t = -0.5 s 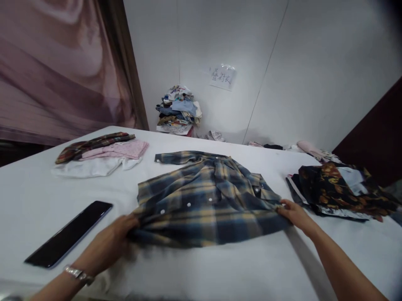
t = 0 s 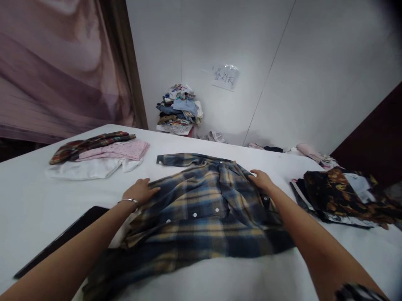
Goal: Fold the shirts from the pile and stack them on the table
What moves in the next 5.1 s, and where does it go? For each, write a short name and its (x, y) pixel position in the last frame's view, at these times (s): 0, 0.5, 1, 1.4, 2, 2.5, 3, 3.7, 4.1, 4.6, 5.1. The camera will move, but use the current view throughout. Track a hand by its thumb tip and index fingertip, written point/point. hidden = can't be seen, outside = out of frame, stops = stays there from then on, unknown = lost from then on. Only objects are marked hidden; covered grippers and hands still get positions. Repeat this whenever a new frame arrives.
blue and yellow plaid shirt: (198, 209) (197, 205) (202, 202) (205, 199) (201, 199) (200, 199) (204, 200) (208, 194) (216, 199) (202, 192) (200, 199)
left hand: (157, 186)/(150, 182) (158, 158)/(155, 158) (176, 189)/(176, 187) (175, 215)/(171, 215) (164, 203)/(163, 202) (144, 203)/(145, 205) (171, 192)/(171, 189) (246, 178)/(248, 178) (236, 156)/(234, 156) unknown
right hand: (251, 176)/(251, 173) (249, 161)/(249, 162) (265, 180)/(264, 179) (285, 217)/(280, 210) (277, 203)/(274, 201) (284, 209)/(281, 204) (265, 228)/(256, 224) (262, 214)/(256, 214) (261, 212)/(259, 208) (263, 212)/(262, 208) (275, 217)/(270, 215)

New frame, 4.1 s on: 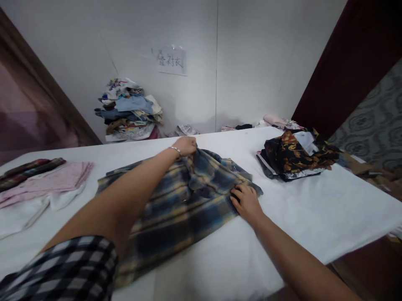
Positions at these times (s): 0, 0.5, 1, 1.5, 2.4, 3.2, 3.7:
blue and yellow plaid shirt: (182, 201) (168, 198) (162, 209) (167, 210) (157, 213) (164, 205) (167, 213)
right hand: (231, 196)/(230, 192) (233, 195)/(233, 190) (244, 196)/(241, 195) (250, 195)/(246, 193) (258, 190)/(256, 183) (240, 209)/(237, 195) (241, 205)/(239, 198)

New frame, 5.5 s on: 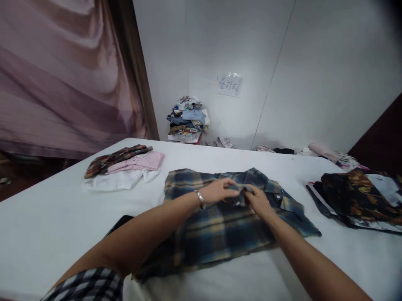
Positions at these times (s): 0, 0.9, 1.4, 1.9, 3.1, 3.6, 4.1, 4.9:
blue and yellow plaid shirt: (223, 222) (219, 206) (214, 220) (212, 222) (213, 211) (222, 211) (223, 219) (213, 219)
left hand: (231, 191)/(232, 188) (180, 171)/(180, 170) (175, 199)/(178, 202) (182, 214)/(181, 215) (235, 239)/(238, 239) (210, 219)/(213, 212) (171, 191)/(178, 192) (175, 195)/(164, 190)
right hand: (242, 189)/(240, 185) (266, 126)/(268, 125) (328, 208)/(316, 201) (356, 235)/(336, 218) (263, 179)/(259, 181) (271, 186)/(261, 186) (269, 190)/(258, 182) (255, 187)/(252, 180)

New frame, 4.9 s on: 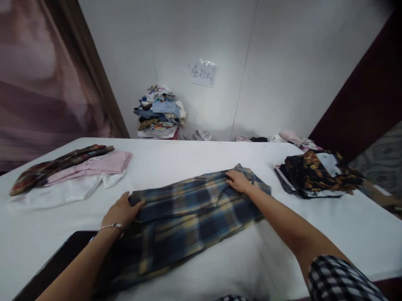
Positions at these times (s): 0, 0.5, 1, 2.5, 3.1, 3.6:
blue and yellow plaid shirt: (188, 216) (189, 215) (186, 216) (192, 218) (190, 220) (204, 216)
left hand: (143, 199)/(130, 195) (138, 206)/(134, 204) (131, 203)/(129, 197) (176, 187)/(176, 190) (163, 193)/(161, 194) (159, 199)/(149, 201)
right hand: (229, 178)/(227, 172) (246, 168)/(246, 169) (247, 169)/(246, 165) (238, 177)/(231, 174) (234, 173)/(238, 175) (212, 193)/(209, 184)

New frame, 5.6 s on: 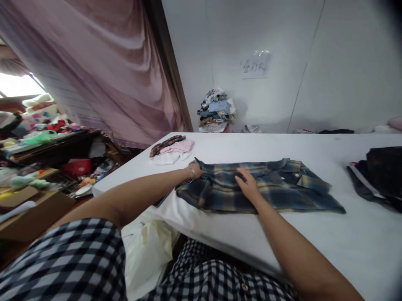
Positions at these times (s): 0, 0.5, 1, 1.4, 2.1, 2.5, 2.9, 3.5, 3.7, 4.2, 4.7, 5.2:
blue and yellow plaid shirt: (254, 187) (269, 187) (269, 187) (262, 188) (257, 188) (257, 189) (243, 187) (246, 184) (251, 186) (254, 190) (253, 186) (256, 151)
right hand: (237, 177)/(236, 170) (271, 162)/(269, 161) (219, 193)/(217, 176) (245, 176)/(251, 166) (239, 164)/(241, 159) (254, 162)/(256, 162) (224, 184)/(227, 176) unknown

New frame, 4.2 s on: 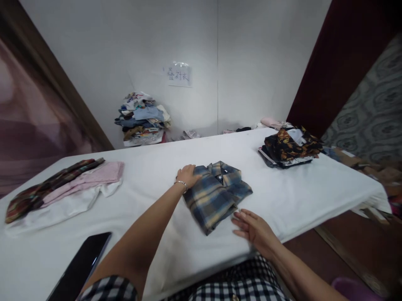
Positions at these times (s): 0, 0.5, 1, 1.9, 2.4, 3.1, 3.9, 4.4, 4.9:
blue and yellow plaid shirt: (215, 194) (214, 192) (210, 158) (212, 206) (210, 206) (207, 199) (211, 203) (211, 204) (208, 202)
left hand: (201, 176)/(197, 168) (208, 172)/(204, 172) (187, 169)/(179, 148) (189, 211)/(180, 200) (191, 208)/(184, 202) (185, 205)/(175, 194) (205, 203)/(197, 189) (206, 203)/(197, 189) (202, 225)/(202, 208)
right hand: (239, 212)/(240, 211) (224, 198)/(224, 199) (239, 171)/(236, 167) (245, 207)/(245, 208) (236, 201)/(238, 185) (230, 191)/(230, 181) (210, 198)/(208, 187) (211, 191)/(210, 182) (227, 225)/(224, 224)

